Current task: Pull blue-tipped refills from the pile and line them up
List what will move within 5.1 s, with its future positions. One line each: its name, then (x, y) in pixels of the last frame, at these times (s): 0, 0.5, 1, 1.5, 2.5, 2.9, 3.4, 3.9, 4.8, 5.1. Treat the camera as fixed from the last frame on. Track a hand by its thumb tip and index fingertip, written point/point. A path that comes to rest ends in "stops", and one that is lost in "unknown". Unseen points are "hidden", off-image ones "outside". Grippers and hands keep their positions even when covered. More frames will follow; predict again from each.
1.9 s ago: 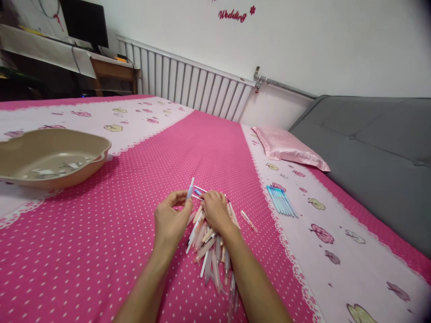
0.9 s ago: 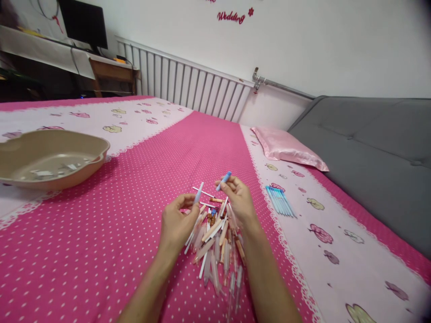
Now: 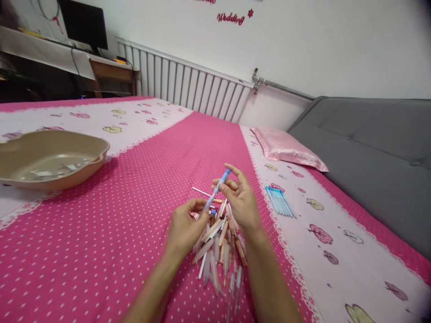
right hand: (220, 184)/(226, 164) (216, 186)/(220, 166) (216, 187)/(220, 167) (215, 188)/(218, 167) (208, 192)/(210, 179) (206, 194)/(211, 181) (215, 191)/(211, 174) (208, 196)/(211, 180) (209, 196)/(212, 179) (214, 194)/(211, 177)

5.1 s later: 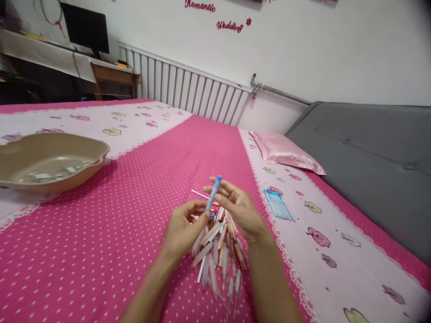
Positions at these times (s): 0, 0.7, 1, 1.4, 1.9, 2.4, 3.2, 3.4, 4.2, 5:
pale blue pen body: (209, 205) (211, 209) (209, 209) (216, 214) (215, 213) (213, 211) (208, 204) (200, 201) (201, 201) (212, 211)
blue translucent pen sleeve: (216, 186) (216, 187) (214, 188) (221, 190) (218, 191) (217, 189) (211, 186) (203, 183) (203, 183) (221, 198)
small blue pen topper: (212, 214) (212, 214) (212, 214) (212, 214) (212, 214) (212, 214) (212, 214) (212, 214) hidden (235, 185)
left hand: (212, 212)/(213, 208) (215, 216)/(214, 209) (212, 217)/(209, 210) (221, 219)/(225, 220) (221, 221)/(220, 220) (219, 218)/(221, 216) (215, 212)/(217, 205) (208, 207)/(209, 201) (208, 207)/(208, 202) (213, 218)/(217, 215)
right hand: (213, 197)/(211, 180) (212, 200)/(209, 187) (209, 201)/(207, 189) (217, 199)/(207, 185) (213, 202)/(206, 193) (214, 203)/(207, 191) (212, 199)/(207, 187) (215, 199)/(212, 199) (210, 216)/(208, 213) (235, 187)/(234, 177)

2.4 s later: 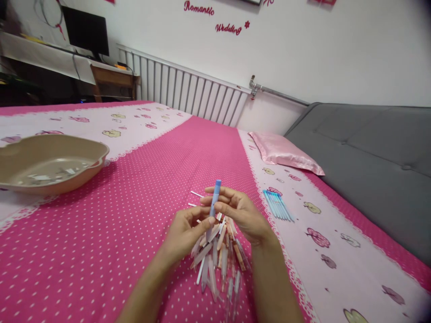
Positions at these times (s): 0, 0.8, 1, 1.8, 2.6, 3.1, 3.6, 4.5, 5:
pale blue pen body: (212, 212) (207, 206) (200, 202) (201, 203) (211, 212) (211, 212) (211, 211) (191, 191) (197, 184)
blue translucent pen sleeve: (216, 190) (210, 187) (203, 184) (203, 185) (220, 199) (220, 199) (220, 198) (187, 174) (194, 164)
small blue pen topper: (212, 216) (212, 216) (212, 216) hidden (233, 186) (231, 187) (227, 188) (185, 163) (193, 150)
left hand: (218, 219)/(220, 217) (214, 213)/(216, 206) (207, 208)/(208, 202) (207, 208)/(208, 203) (212, 219)/(217, 216) (212, 219)/(217, 214) (214, 218)/(218, 212) (201, 200)/(197, 193) (198, 196)/(190, 185)
right hand: (214, 205)/(207, 192) (211, 200)/(206, 188) (215, 201)/(212, 200) (210, 217)/(207, 214) (234, 188)/(233, 178) (232, 190)/(229, 180) (226, 193)/(225, 181) (194, 210)/(198, 206) (199, 198)/(200, 193)

